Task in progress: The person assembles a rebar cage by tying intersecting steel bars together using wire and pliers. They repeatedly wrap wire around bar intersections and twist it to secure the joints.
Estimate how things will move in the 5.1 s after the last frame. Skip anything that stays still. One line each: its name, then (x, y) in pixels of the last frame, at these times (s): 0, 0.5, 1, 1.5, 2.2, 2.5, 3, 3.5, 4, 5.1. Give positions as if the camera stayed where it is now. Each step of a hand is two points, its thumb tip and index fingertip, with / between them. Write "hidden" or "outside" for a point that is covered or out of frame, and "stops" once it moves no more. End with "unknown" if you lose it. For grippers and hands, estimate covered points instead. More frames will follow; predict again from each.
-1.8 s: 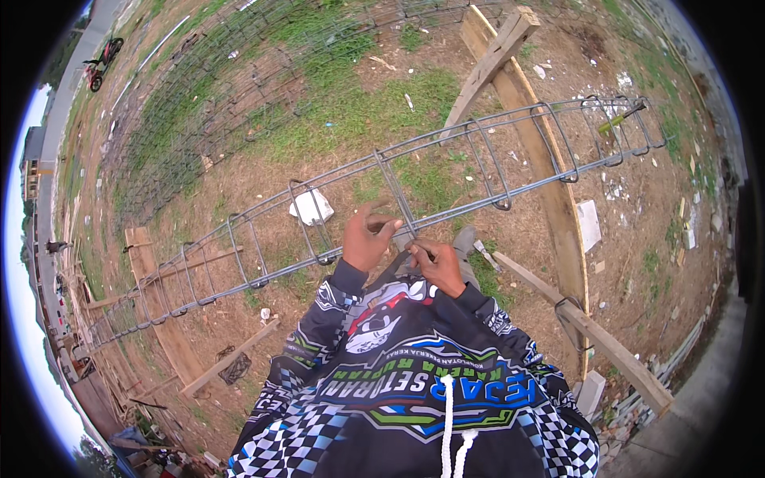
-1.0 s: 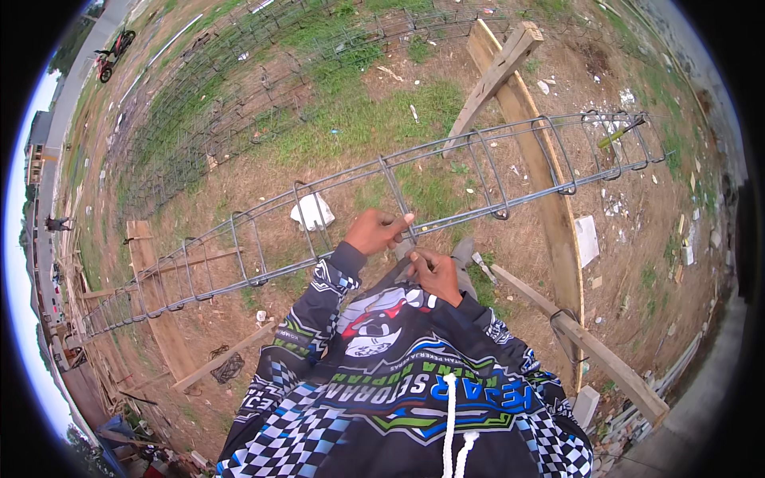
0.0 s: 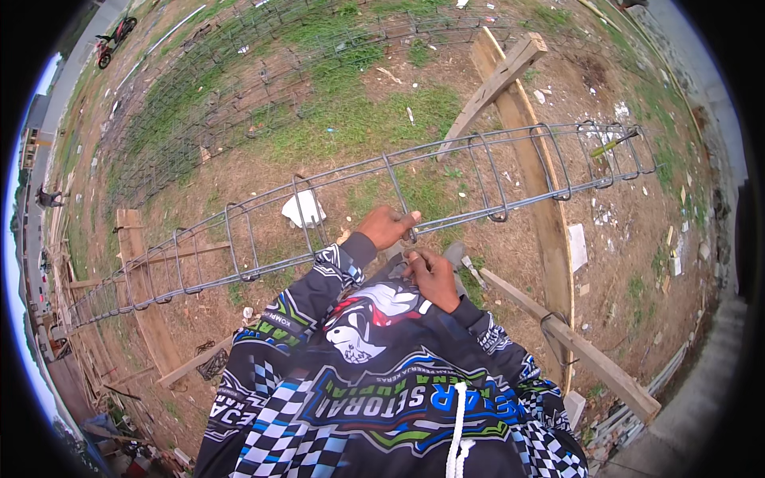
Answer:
thin tie wire: (410, 239) (422, 222) (421, 213) (421, 222) (425, 233) (424, 234) (426, 235) (425, 206) (441, 212) (421, 243)
left hand: (419, 217)/(401, 237) (417, 215)/(405, 237) (416, 216)/(403, 238) (419, 216)/(412, 226) (422, 214)/(414, 227) (423, 214)/(415, 225) (428, 210)/(417, 224) (429, 210)/(414, 224) (440, 228)/(414, 224) (418, 225)/(401, 232)
right hand: (414, 256)/(408, 255) (434, 217)/(441, 214) (423, 213)/(433, 210) (428, 232)/(436, 232) (432, 247)/(428, 234) (437, 253)/(438, 250) (427, 247)/(428, 250) (426, 202)/(432, 201) (446, 192)/(454, 191) (431, 264)/(434, 266)

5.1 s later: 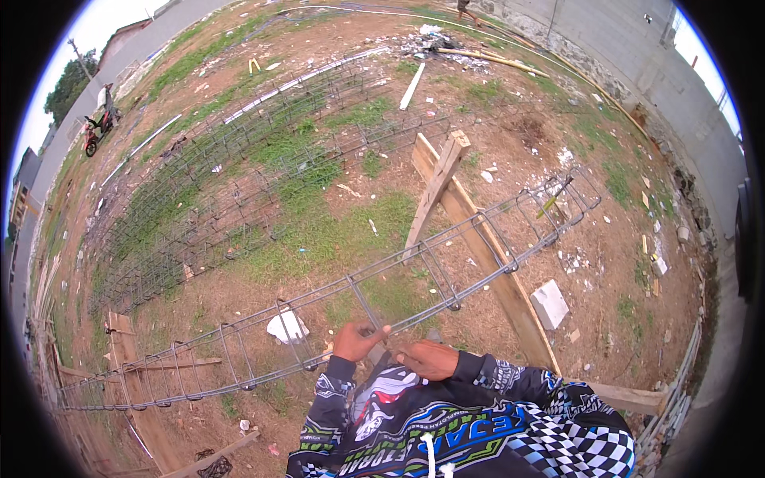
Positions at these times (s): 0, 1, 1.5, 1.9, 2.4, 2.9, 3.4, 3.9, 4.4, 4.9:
pliers with yellow-green handles: (553, 198) (553, 198) (556, 196) (565, 178) (636, 122) (498, 225) (398, 294) (392, 305) (396, 279) (378, 288)
thin tie wire: (390, 344) (375, 326) (371, 335) (373, 336) (368, 341) (371, 335) (378, 330) (377, 331) (386, 332) hidden
left hand: (385, 330)/(372, 338) (376, 330)/(364, 330) (373, 332)/(366, 328) (374, 337)/(366, 329) (380, 345)/(364, 330) (386, 339)/(370, 327) (393, 335)/(376, 325) (397, 338)/(375, 325) (381, 332)/(378, 325) (362, 254)/(369, 251)
right hand: (399, 360)/(404, 361) (560, 176)/(570, 177) (579, 173)/(579, 175) (588, 161)/(592, 166) (633, 116)/(626, 111) (510, 193)/(498, 185) (407, 269)/(414, 241) (407, 293)/(409, 250) (398, 256)/(389, 266) (355, 288)/(362, 279)

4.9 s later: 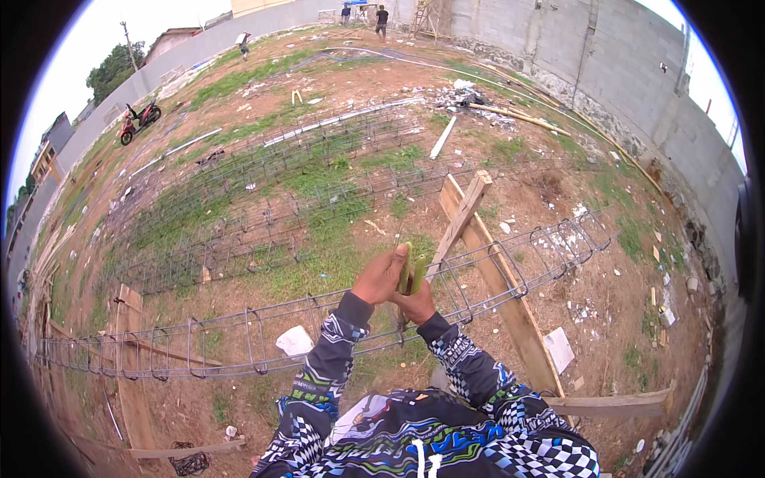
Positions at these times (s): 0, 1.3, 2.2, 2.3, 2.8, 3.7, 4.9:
pliers with yellow-green handles: (408, 280) (412, 291) (404, 290) (408, 287) (409, 293) (412, 277) (389, 274)
left hand: (399, 247)/(402, 254) (440, 284)/(416, 268) (436, 310)/(425, 300) (444, 291)/(425, 268) (438, 301)/(422, 302) (432, 280)/(404, 249) (377, 271)/(377, 271)
right hand: (385, 285)/(391, 280) (385, 301)/(383, 291) (381, 323)/(381, 309) (380, 315)/(386, 301) (383, 323)/(386, 309) (385, 295)/(395, 286) (390, 287)/(388, 286)

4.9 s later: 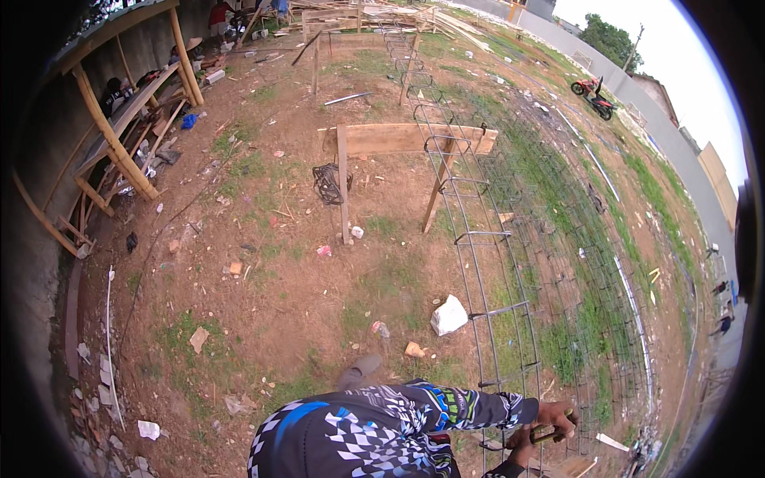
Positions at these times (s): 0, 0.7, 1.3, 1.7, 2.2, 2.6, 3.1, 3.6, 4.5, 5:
pliers with yellow-green handles: (547, 434) (521, 433) outside (501, 437) stops
thin tie wire: hidden (531, 383) (380, 300) (437, 328) (502, 383) (511, 417) (450, 380) (433, 346) (471, 314) (469, 318)
left hand: (571, 435)/(566, 432) (537, 370)/(533, 384) (384, 290)/(386, 302) (444, 324)/(440, 330) (483, 417)/(491, 403) (448, 417)/(473, 411) (466, 367)/(466, 369) (452, 332)/(447, 336) (483, 312)/(483, 312) (490, 317)/(473, 310)
right hand: (526, 429)/(524, 426) (522, 435)/(517, 421) outside (504, 454)/(511, 453) (511, 382)/(492, 371) (516, 414)/(507, 411) (437, 384)/(434, 382) (429, 355)/(424, 354) (461, 315)/(459, 316) (461, 315)/(461, 316)

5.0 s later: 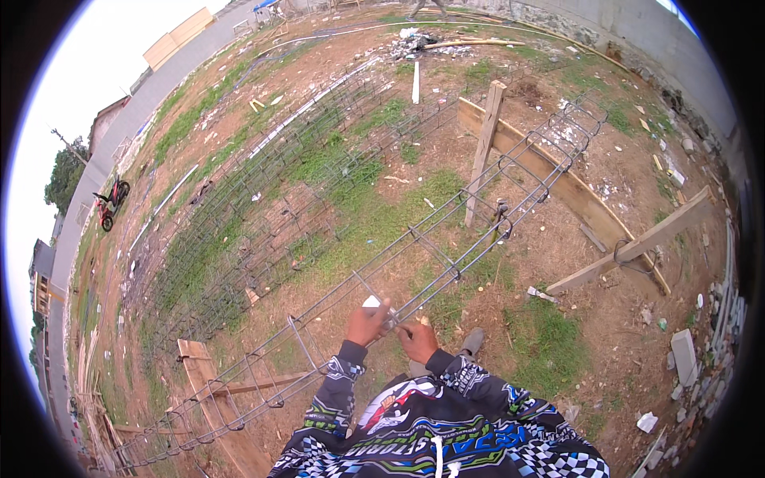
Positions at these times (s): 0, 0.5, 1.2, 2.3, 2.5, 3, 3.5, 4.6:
thin tie wire: (396, 323) (396, 323) (403, 322) (392, 310) (382, 296) (383, 297) (387, 303) (386, 302)
right hand: (397, 331)/(396, 329) (395, 332)/(394, 330) (412, 338)/(420, 338) (396, 314)/(408, 312) (375, 285)/(392, 282) (384, 293)/(387, 288) (381, 295)/(383, 293) (395, 305)/(395, 303)

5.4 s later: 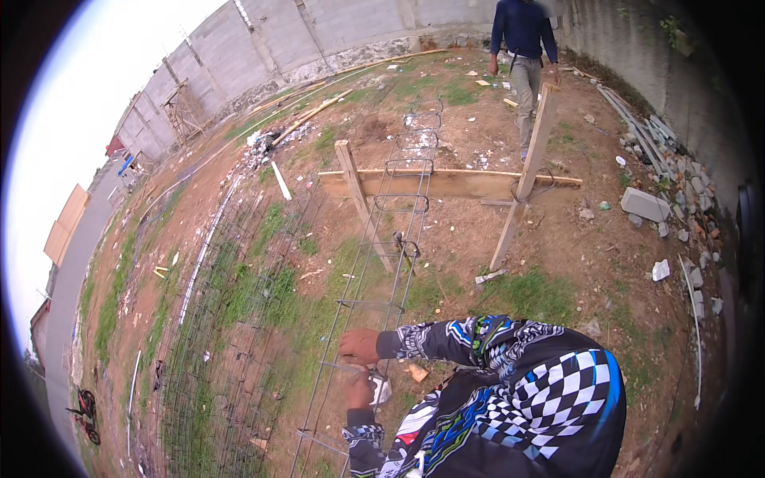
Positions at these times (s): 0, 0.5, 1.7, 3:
thin tie wire: (359, 367) (369, 370) (384, 372) (382, 370)
right hand: (348, 360)/(350, 355) (391, 375)/(378, 369) (392, 376)/(399, 376) (383, 237)/(392, 223)

